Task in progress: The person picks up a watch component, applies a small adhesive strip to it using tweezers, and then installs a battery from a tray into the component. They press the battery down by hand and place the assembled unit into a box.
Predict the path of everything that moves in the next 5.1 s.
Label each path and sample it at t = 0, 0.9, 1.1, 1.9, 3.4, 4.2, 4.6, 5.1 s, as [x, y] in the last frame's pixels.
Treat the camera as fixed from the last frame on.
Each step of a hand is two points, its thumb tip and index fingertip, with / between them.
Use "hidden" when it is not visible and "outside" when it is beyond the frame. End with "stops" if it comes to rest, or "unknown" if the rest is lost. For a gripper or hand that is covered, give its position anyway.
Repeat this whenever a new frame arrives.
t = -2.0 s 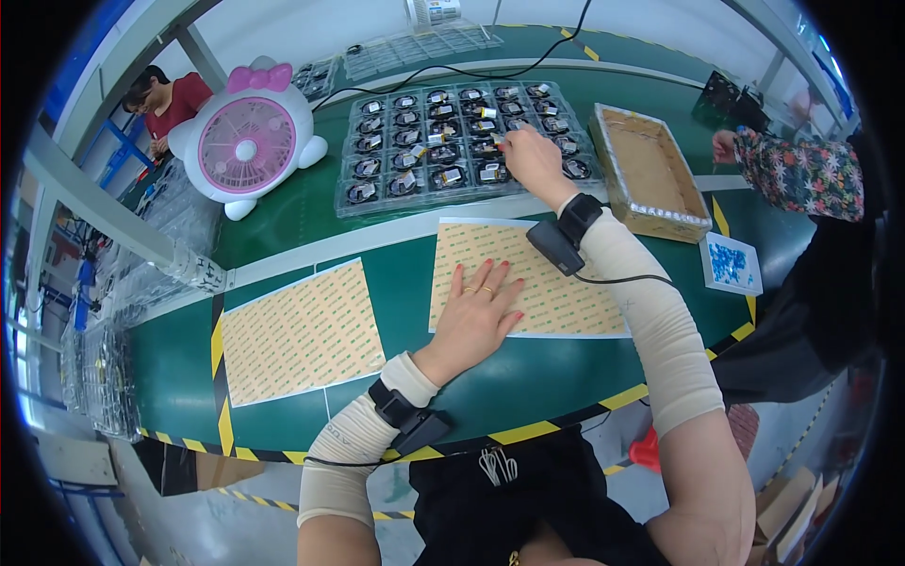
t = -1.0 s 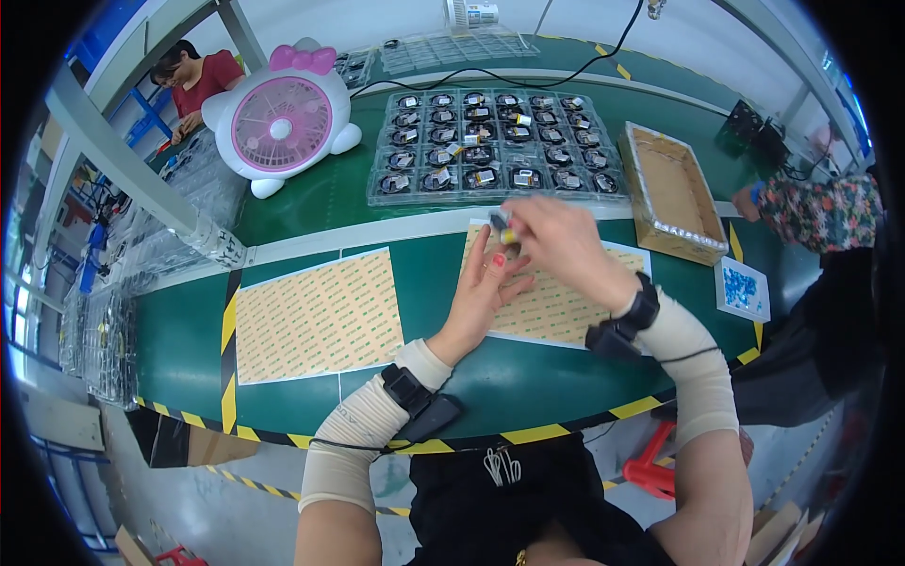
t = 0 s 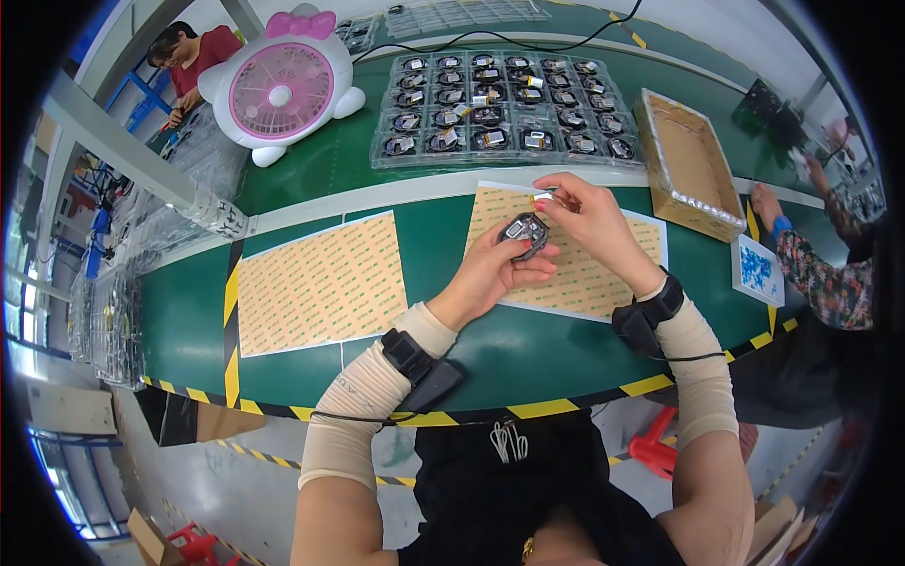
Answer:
round black watch case with battery: [525, 235] [531, 94] stops
round black watch case with battery: [580, 143] hidden hidden [579, 144] [533, 246] [528, 250] stops
metal tweezers: hidden hidden hidden [586, 134] [589, 224] [559, 301] [571, 288] [586, 271]
left hand: [523, 237]/[537, 226] [525, 237]/[539, 222] [528, 239]/[541, 224] [528, 240]/[541, 226] [537, 252]/[548, 236] [525, 246]/[539, 244] [527, 257]/[541, 251] [514, 247]/[533, 239]
right hand: [543, 208]/[540, 187] [535, 94]/[545, 89] [545, 101]/[554, 95] [581, 148]/[587, 134] [572, 224]/[567, 241] [546, 291]/[542, 270] [609, 221]/[600, 222] [562, 281]/[558, 268]

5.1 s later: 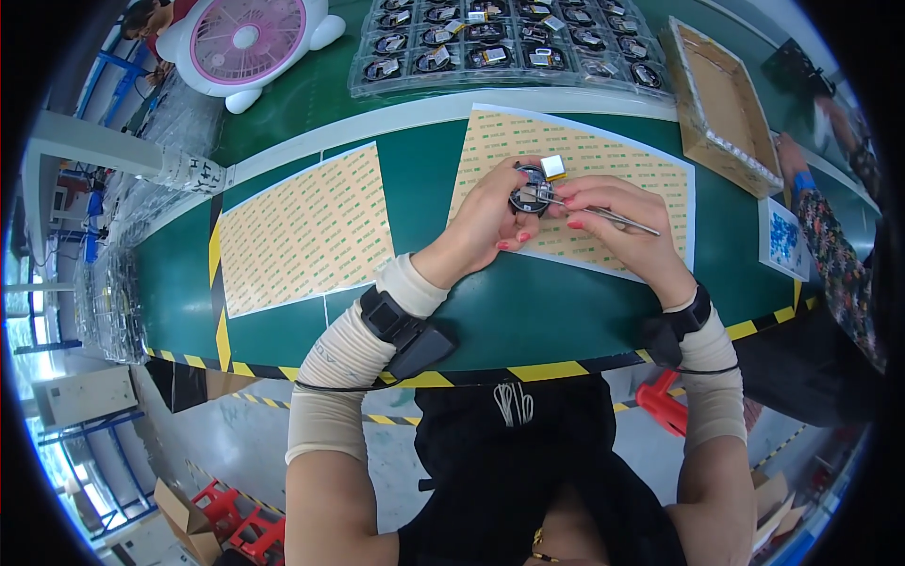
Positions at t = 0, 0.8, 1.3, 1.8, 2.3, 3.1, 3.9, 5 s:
round black watch case with battery: [530, 191] [530, 195] [537, 193] [536, 200] [535, 191] [530, 188] [545, 187] [555, 192]
metal tweezers: [605, 214] [734, 137] [700, 162] [657, 192] [603, 228] [595, 232] [624, 176] [597, 176]
left hand: [519, 180]/[542, 171] [521, 175]/[550, 168] [529, 184]/[550, 168] [539, 191]/[549, 174] [530, 177]/[545, 168] [528, 174]/[532, 165] [551, 195]/[552, 165] [546, 178]/[564, 171]
right hand: [576, 224]/[571, 208] [732, 123]/[721, 105] [631, 163]/[623, 127] [572, 208]/[559, 175] [570, 201]/[569, 184] [559, 213]/[558, 197] [569, 185]/[561, 163] [561, 201]/[567, 186]

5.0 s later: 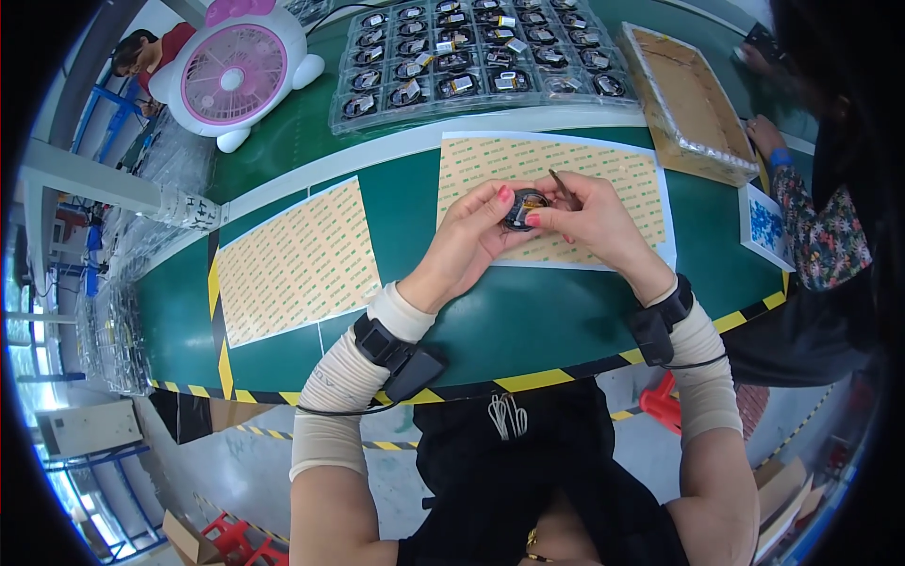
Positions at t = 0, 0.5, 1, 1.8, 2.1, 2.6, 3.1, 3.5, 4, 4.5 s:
round black watch case with battery: [525, 209] [537, 203] [563, 82] stops
round black watch case with battery: [608, 85] [608, 85] [590, 89] [560, 96] [491, 204] [506, 212] [507, 214] [509, 214] [507, 218] [506, 222]
metal tweezers: [563, 190] [551, 202] [571, 61] [578, 92] [559, 99] [574, 36] [570, 14] stops
clear plastic tray of watch cases: [478, 54] [478, 54] [478, 54] [478, 54] [478, 54] [466, 53] [466, 43] stops
left hand: [513, 197]/[531, 189] [512, 205]/[533, 192] [506, 194]/[513, 176] [503, 189]/[524, 177] [493, 186]/[519, 187] [506, 196]/[526, 191] [498, 195]/[527, 190] [499, 191]/[530, 190] unknown
right hand: [531, 217]/[535, 203] [528, 217]/[538, 207] [558, 77]/[567, 68] [582, 94]/[576, 84] [563, 107]/[561, 101] [583, 55]/[582, 52] [577, 32]/[576, 26] stops

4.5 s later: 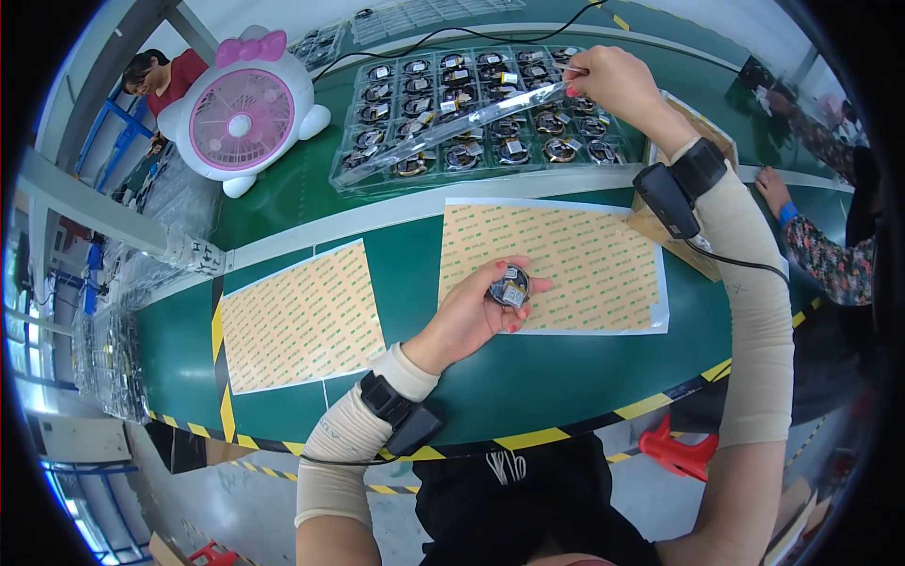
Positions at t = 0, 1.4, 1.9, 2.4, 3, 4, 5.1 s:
round black watch case with battery: [508, 286] [511, 284] [511, 285] [509, 284] [509, 276] [517, 273] [509, 247]
metal tweezers: [575, 71] [578, 55] [584, 67] [590, 113] hidden hidden hidden
clear plastic tray of watch cases: [467, 98] [468, 94] [469, 99] [475, 108] [484, 110] stops
left hand: [498, 263]/[528, 263] [500, 268]/[532, 265] [502, 268]/[534, 264] [498, 258]/[533, 258] [486, 243]/[528, 258] [514, 270]/[531, 249] [516, 241]/[521, 222]
right hand: [576, 85]/[575, 80] [576, 70]/[574, 62] [581, 84]/[581, 76] [585, 128]/[587, 121] [534, 285]/[520, 268] [554, 281]/[540, 255] [635, 208]/[614, 191]

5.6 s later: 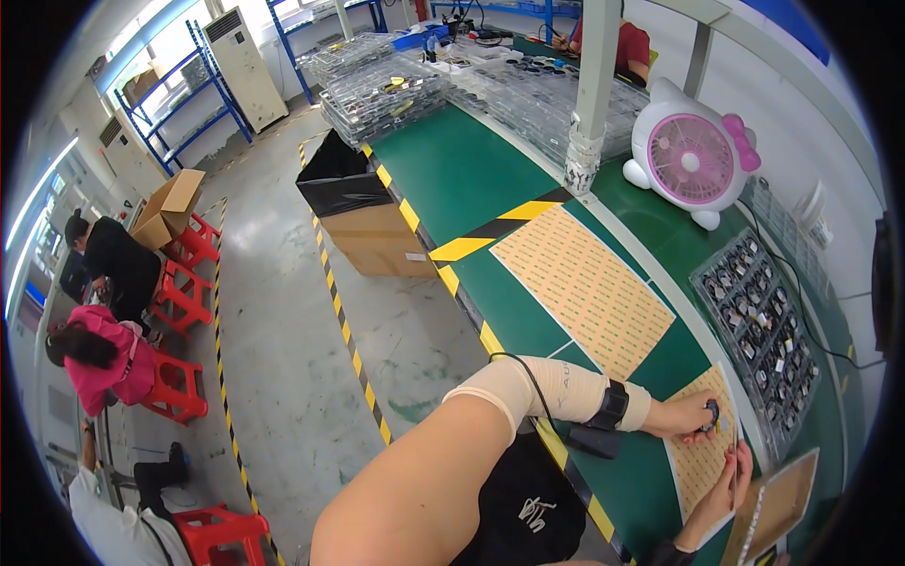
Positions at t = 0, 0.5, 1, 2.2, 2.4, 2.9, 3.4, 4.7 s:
round black watch case with battery: [708, 416] [704, 419] [701, 423] [708, 413] [708, 414] [703, 423] [698, 431] [698, 438]
metal tweezers: hidden [716, 465] [718, 464] [725, 459] [723, 459] [777, 521] hidden hidden
left hand: [707, 414]/[715, 414] [720, 394]/[720, 415] [716, 399]/[715, 421] [719, 385]/[723, 409] [719, 386]/[721, 410] [712, 408]/[719, 419] [705, 418]/[715, 420] [703, 428]/[707, 426]
right hand: [737, 459]/[740, 447] [708, 453]/[716, 446] [708, 453]/[712, 443] [721, 448]/[723, 433] [721, 446]/[722, 432] [786, 507]/[790, 501] [725, 459]/[729, 440] [710, 454]/[722, 429]

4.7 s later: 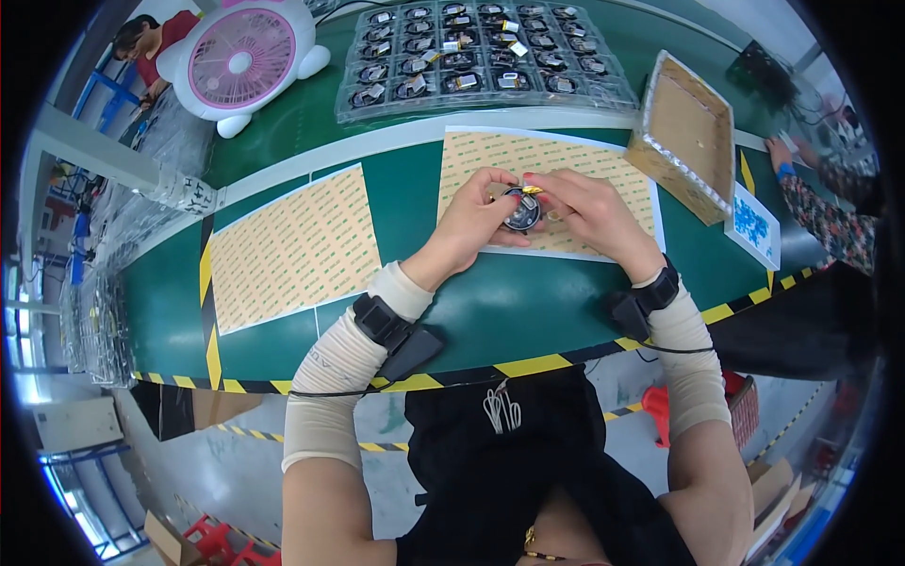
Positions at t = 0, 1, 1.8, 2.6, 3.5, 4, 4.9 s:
round black watch case with battery: [520, 209] [514, 201] [534, 210] [539, 212] [556, 83] hidden hidden
round black watch case with battery: hidden hidden hidden hidden hidden [606, 136] [727, 212]
metal tweezers: hidden [544, 251] hidden [556, 216] [541, 70] [624, 116] [744, 206]
left hand: [512, 197]/[518, 186] [508, 193]/[510, 177] [520, 200]/[540, 194] [525, 210]/[547, 195] [502, 196]/[504, 169] [505, 199]/[506, 172] [667, 160]/[662, 145]
right hand: [552, 203]/[528, 177] [538, 215]/[533, 202] [540, 214]/[536, 199] [536, 220]/[544, 214] [543, 86]/[557, 82] [613, 146]/[617, 145] [730, 209]/[732, 212]

